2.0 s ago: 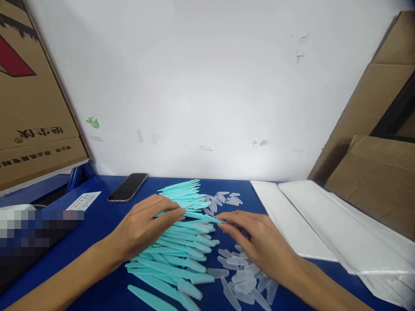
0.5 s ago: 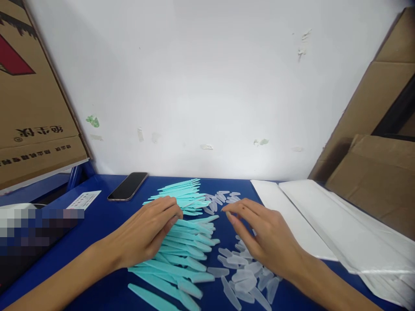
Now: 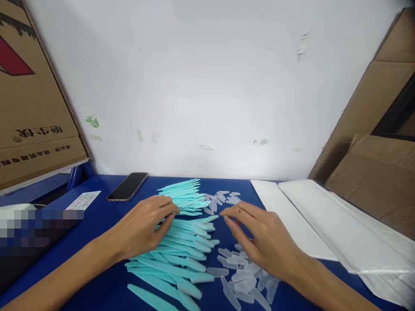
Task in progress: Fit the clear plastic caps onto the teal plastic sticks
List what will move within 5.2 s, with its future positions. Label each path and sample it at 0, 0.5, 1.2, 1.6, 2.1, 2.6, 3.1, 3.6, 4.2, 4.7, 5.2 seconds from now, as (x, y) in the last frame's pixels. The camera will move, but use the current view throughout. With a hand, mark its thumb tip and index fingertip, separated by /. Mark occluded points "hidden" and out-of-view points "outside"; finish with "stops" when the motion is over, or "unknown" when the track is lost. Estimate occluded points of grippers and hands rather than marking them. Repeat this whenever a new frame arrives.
teal plastic stick: hidden hidden hidden hidden (181, 208) (184, 207) (191, 219) (191, 216) (185, 225) stops
clear plastic cap: hidden hidden (252, 239) (252, 239) (252, 237) (238, 214) (224, 221) (220, 219) (206, 227) stops
left hand: (174, 215)/(180, 216) (168, 207)/(167, 211) (175, 206)/(177, 205) (175, 208)/(177, 208) (177, 209)/(180, 209) (177, 210)/(183, 210) (181, 220)/(188, 220) (180, 218)/(188, 216) (183, 231)/(197, 231) (182, 222)/(186, 224) (179, 222)/(183, 226)
right hand: (231, 222)/(220, 216) (240, 207)/(235, 202) (250, 225)/(258, 237) (250, 230)/(257, 240) (258, 233)/(258, 241) (240, 215)/(238, 218) (229, 224)/(218, 216) (229, 222)/(217, 215) (226, 238)/(208, 223) (232, 221)/(219, 206) (231, 225)/(217, 213)

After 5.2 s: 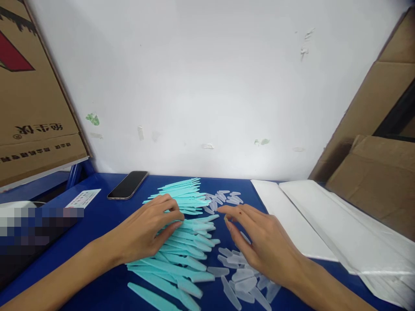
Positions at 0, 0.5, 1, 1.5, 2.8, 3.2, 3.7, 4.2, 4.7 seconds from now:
teal plastic stick: hidden hidden hidden (179, 206) (188, 207) (190, 215) (192, 217) (192, 228) (192, 225)
clear plastic cap: hidden hidden (239, 233) (242, 232) (226, 213) (225, 220) (226, 219) (214, 232) (213, 229)
left hand: (179, 221)/(183, 225) (170, 206)/(171, 210) (172, 209)/(171, 211) (171, 203)/(172, 206) (177, 214)/(188, 206) (183, 219)/(191, 212) (183, 222)/(193, 212) (192, 233)/(201, 223) (187, 225)/(199, 219)
right hand: (232, 225)/(218, 213) (231, 225)/(216, 213) (237, 217)/(227, 211) (244, 230)/(242, 233) (232, 219)/(222, 212) (230, 222)/(224, 216) (231, 222)/(224, 216) (231, 232)/(219, 233) (225, 234)/(220, 229)

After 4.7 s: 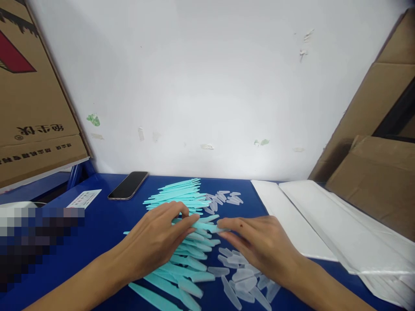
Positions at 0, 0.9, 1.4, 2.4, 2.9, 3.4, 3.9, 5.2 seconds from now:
teal plastic stick: hidden hidden hidden (179, 204) (180, 200) (185, 204) (192, 204) (196, 204)
clear plastic cap: hidden hidden hidden (255, 226) (245, 205) (233, 214) (233, 208) (232, 204)
left hand: (188, 225)/(199, 219) (178, 224)/(185, 224) (168, 206)/(170, 206) (171, 204)/(169, 209) (169, 202)/(173, 203) (174, 206)/(180, 206) (173, 207)/(178, 202) (173, 208)/(180, 203)
right hand: (225, 234)/(220, 229) (236, 225)/(224, 221) (243, 206)/(235, 200) (265, 222)/(264, 231) (249, 205)/(239, 199) (235, 215)/(226, 214) (235, 208)/(241, 215) (238, 206)/(240, 210)

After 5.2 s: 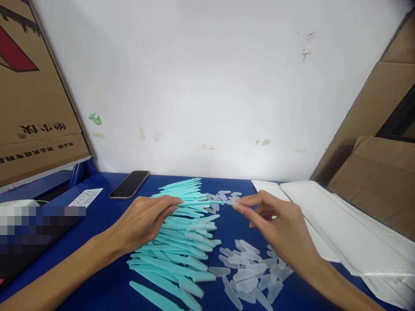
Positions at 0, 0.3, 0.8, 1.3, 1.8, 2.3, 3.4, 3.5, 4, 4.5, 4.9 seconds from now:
teal plastic stick: (197, 203) (198, 202) (198, 202) (198, 208) (199, 207) (199, 219) (191, 221) (189, 222) (189, 222) hidden hidden
clear plastic cap: (233, 204) (234, 203) (233, 203) (232, 209) (229, 208) (224, 218) (208, 226) (208, 226) (208, 226) hidden hidden
right hand: (240, 206)/(242, 209) (240, 205)/(241, 207) (241, 207)/(240, 208) (235, 208)/(238, 212) (236, 210)/(239, 214) (231, 221)/(235, 226) (230, 225)/(222, 227) (231, 224)/(223, 226) (230, 226)/(222, 227) stops

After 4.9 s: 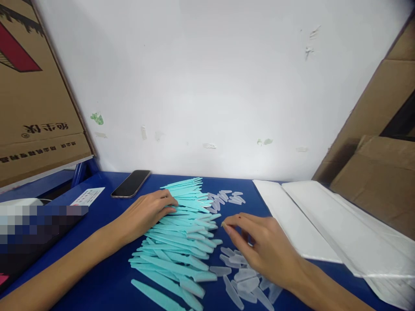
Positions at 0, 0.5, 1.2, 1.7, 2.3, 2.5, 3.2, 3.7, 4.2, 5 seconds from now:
teal plastic stick: hidden hidden hidden (180, 205) (180, 206) (181, 205) (190, 215) (191, 219) (195, 226) (194, 218)
clear plastic cap: hidden hidden hidden (245, 243) (245, 238) (244, 235) (225, 224) (225, 222) (219, 228) (218, 220)
left hand: (176, 207)/(178, 207) (177, 208)/(177, 208) (176, 201)/(175, 201) (176, 202)/(173, 204) (177, 200)/(175, 199) (178, 202)/(179, 200) (186, 217)/(188, 217) (187, 221)/(191, 222) (190, 226)/(196, 226) (189, 219)/(196, 217)
right hand: (230, 228)/(223, 230) (229, 228)/(221, 229) (230, 228)/(222, 228) (240, 217)/(241, 219) (250, 240)/(248, 241) (246, 235)/(248, 238) (229, 225)/(227, 226) (227, 221)/(228, 222) (222, 230)/(219, 228) (229, 221)/(223, 224)

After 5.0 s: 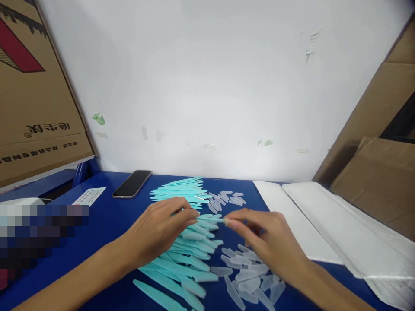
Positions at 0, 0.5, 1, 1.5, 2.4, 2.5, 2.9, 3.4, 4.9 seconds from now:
clear plastic cap: (219, 220) (210, 224) (210, 224) hidden hidden hidden hidden hidden hidden
teal plastic stick: hidden hidden (180, 209) (178, 210) (180, 202) (182, 193) (190, 202) (197, 212) (195, 224)
clear plastic cap: (252, 241) (252, 241) (252, 241) (242, 241) (237, 237) (238, 236) (233, 221) (229, 215) (218, 226)
left hand: (191, 219)/(198, 218) (188, 225)/(194, 226) (179, 206)/(181, 209) (176, 208)/(174, 210) (176, 199)/(178, 201) (173, 196)/(181, 194) (182, 208)/(191, 200) (185, 216)/(197, 207) (193, 226)/(199, 224)
right hand: (231, 221)/(225, 225) (239, 210)/(242, 225) (259, 243)/(254, 239) (249, 239)/(245, 243) (241, 234)/(241, 241) (242, 231)/(241, 239) (236, 221)/(233, 222) (242, 220)/(227, 217) (228, 228)/(220, 224)

